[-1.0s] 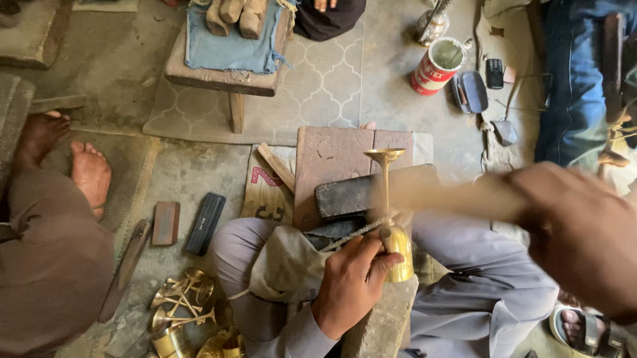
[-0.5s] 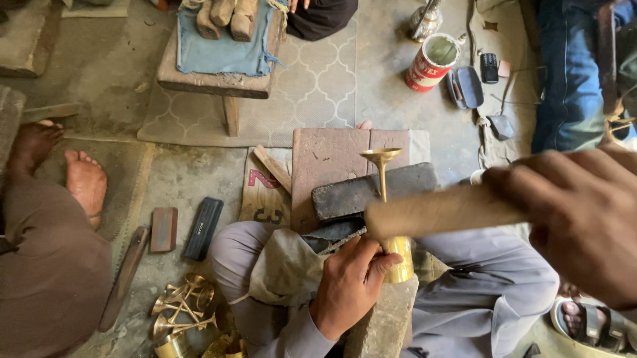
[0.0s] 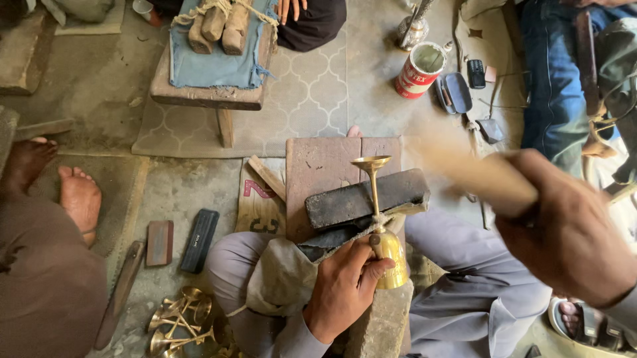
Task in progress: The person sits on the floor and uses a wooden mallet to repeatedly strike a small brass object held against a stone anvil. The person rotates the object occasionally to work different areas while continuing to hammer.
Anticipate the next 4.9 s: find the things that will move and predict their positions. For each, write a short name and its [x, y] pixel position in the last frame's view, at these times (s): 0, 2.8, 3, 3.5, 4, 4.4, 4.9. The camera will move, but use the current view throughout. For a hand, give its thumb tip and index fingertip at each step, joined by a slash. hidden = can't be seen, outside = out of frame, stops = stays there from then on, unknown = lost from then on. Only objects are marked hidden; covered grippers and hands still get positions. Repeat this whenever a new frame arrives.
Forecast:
wooden mallet stick: [483, 179] [498, 241] [525, 259] [524, 221] [509, 212] [519, 213] [495, 193]
small metal chisel: [375, 245] [354, 240] [363, 235] [409, 231] [405, 235] [404, 234] [402, 227]
brass goblet: [381, 234] [383, 219] [383, 219] [371, 226] stops
left hand: [392, 261]/[380, 245] [362, 257]/[356, 244] [376, 251]/[368, 229] [421, 248]/[416, 221] [417, 249]/[409, 229] [415, 248]/[412, 228] [412, 246]/[409, 228]
right hand: [499, 205]/[498, 166] [479, 283]/[498, 256] [510, 297]/[522, 246] [543, 237]/[541, 202] [524, 231]/[512, 190] [533, 227]/[516, 185] [519, 232]/[514, 194]

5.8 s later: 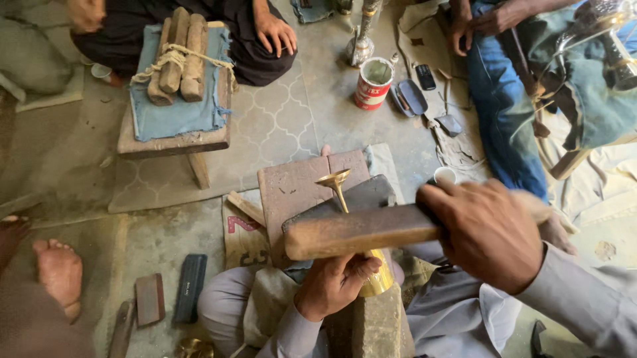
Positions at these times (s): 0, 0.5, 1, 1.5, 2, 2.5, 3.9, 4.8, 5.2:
wooden mallet stick: [398, 226] [397, 213] [391, 218] [391, 208] [400, 198] [409, 185] [524, 206] [521, 201] [492, 218]
small metal chisel: [362, 253] [364, 253] [367, 253] [365, 250] [366, 253] [368, 254] [349, 262] [403, 243] [407, 247]
brass goblet: [363, 249] [367, 250] [371, 252] [371, 243] [372, 241] [372, 239] [361, 236] [352, 226] [355, 226]
left hand: [378, 263]/[371, 246] [377, 262]/[368, 243] [380, 265]/[375, 247] [377, 266]/[374, 243] [379, 268]/[375, 248] [380, 270]/[376, 249] [371, 272]/[356, 254] [405, 265]/[398, 237] [407, 271]/[403, 240]
right hand: [432, 221]/[428, 196] [440, 207]/[424, 186] [444, 219]/[430, 193] [440, 223]/[435, 196] [435, 228]/[427, 200] [443, 226]/[439, 199] [522, 264]/[534, 213] [524, 249]/[528, 209] [530, 250]/[521, 207]

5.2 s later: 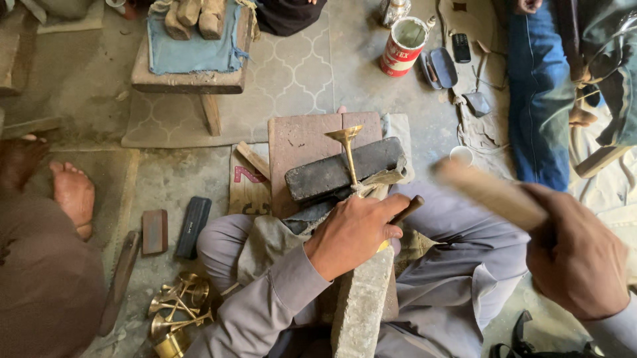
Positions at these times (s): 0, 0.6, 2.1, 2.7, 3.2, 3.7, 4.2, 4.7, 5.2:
wooden mallet stick: [500, 196] [540, 174] [569, 160] [461, 185] [439, 195] [439, 143] [421, 183] [424, 154] [420, 159]
small metal chisel: [406, 211] [405, 207] [402, 208] [359, 223] [357, 223] [354, 223] [350, 219] stops
brass goblet: [358, 193] [359, 192] [363, 194] [361, 205] [356, 197] [357, 206] stops
left hand: [403, 234]/[404, 204] [403, 230]/[399, 203] [403, 231]/[395, 204] [375, 232]/[363, 211] [373, 233]/[366, 219] [369, 232]/[361, 214] [367, 233]/[358, 223] stops
right hand: [533, 232]/[532, 187] [529, 228]/[533, 189] [534, 211]/[533, 189] [509, 197]/[483, 157] [475, 191]/[463, 157] [469, 184]/[457, 141] [477, 198]/[464, 158] [466, 189]/[452, 141] [465, 184]/[450, 154]

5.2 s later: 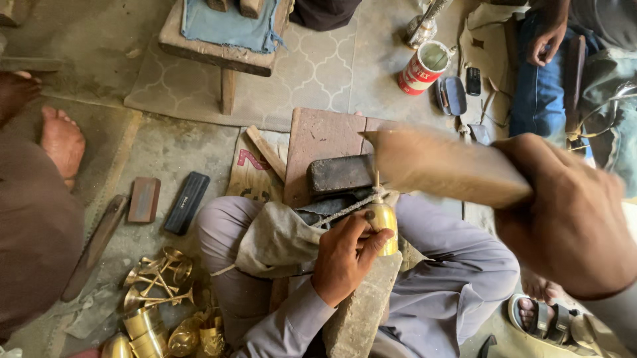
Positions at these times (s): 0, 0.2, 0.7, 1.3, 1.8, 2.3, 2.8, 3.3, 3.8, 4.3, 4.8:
wooden mallet stick: [460, 169] [451, 193] [450, 196] [455, 177] [452, 203] [501, 198] [493, 169] [488, 190] [486, 183] [485, 200] [481, 212]
small metal chisel: [370, 219] [371, 220] [371, 221] [372, 224] [379, 212] [386, 200] [394, 201] [391, 204] [392, 206] hidden hidden
brass goblet: [380, 208] [382, 221] [386, 222] [386, 211] [386, 201] [389, 210] [392, 212] [392, 211] [394, 210] [391, 213] [386, 197]
left hand: [389, 234]/[381, 218] [390, 234]/[382, 217] [390, 234]/[379, 223] [390, 234]/[379, 223] [389, 235]/[379, 225] [397, 212]/[387, 193] [410, 215]/[397, 200] [409, 215]/[391, 203] [407, 219]/[392, 207] [406, 224]/[389, 219] [401, 225]/[392, 214]
right hand: [500, 199]/[493, 169] [499, 203]/[492, 167] [506, 200]/[484, 166] [502, 207]/[497, 158] [516, 211]/[494, 167] [543, 224]/[532, 162] [531, 188]/[524, 149] [526, 184]/[509, 159] [536, 196]/[511, 163] [532, 205]/[509, 178] [536, 224]/[510, 178]

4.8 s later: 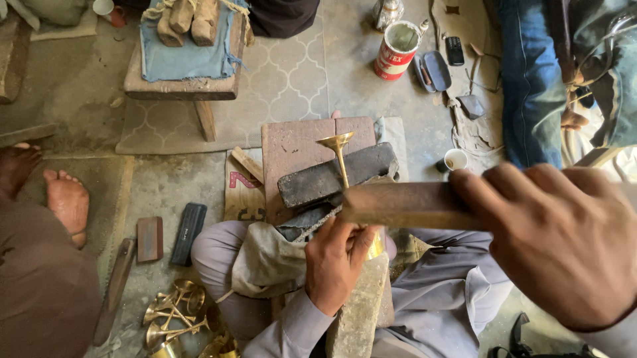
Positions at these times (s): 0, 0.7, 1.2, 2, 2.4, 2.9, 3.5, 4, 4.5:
wooden mallet stick: [443, 205] [451, 214] [496, 187] [502, 168] [507, 180] [481, 213] [488, 226] [513, 230] [509, 221]
small metal chisel: hidden hidden [375, 201] [388, 201] [395, 206] [401, 214] [403, 223] [403, 227] [349, 207]
left hand: [373, 228]/[364, 217] [373, 233]/[366, 219] [384, 216]/[372, 190] [394, 223]/[385, 198] [398, 227]/[396, 199] [397, 234]/[401, 206] [398, 237]/[405, 213] [393, 241]/[400, 218] [367, 221]/[357, 206]
right hand: [503, 209]/[465, 166] [518, 242]/[488, 186] [541, 216]/[530, 175] [511, 216]/[506, 169] [514, 229]/[507, 188] [510, 238]/[510, 202] [512, 250]/[518, 212] [524, 265]/[519, 228] [529, 250]/[536, 218]

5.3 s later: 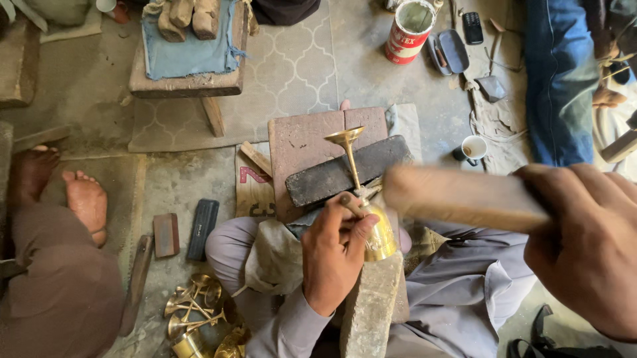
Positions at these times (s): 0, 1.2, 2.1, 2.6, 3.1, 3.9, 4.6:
wooden mallet stick: [478, 200] [475, 172] [511, 258] [522, 225] [508, 155] [449, 186] [453, 152]
small metal chisel: [353, 207] [394, 200] [427, 212] [431, 216] [396, 201] [375, 218] [352, 198]
left hand: [376, 220]/[367, 210] [400, 219]/[392, 190] [405, 233]/[424, 204] [408, 225]/[428, 212] [397, 222]/[395, 193] [388, 223]/[373, 212] [373, 207]/[357, 204]
right hand: [539, 218]/[516, 173] [539, 181]/[516, 148] [497, 295]/[513, 269] [496, 259]/[514, 233] [521, 200]/[513, 162] [519, 192]/[490, 150] [527, 175]/[507, 128]

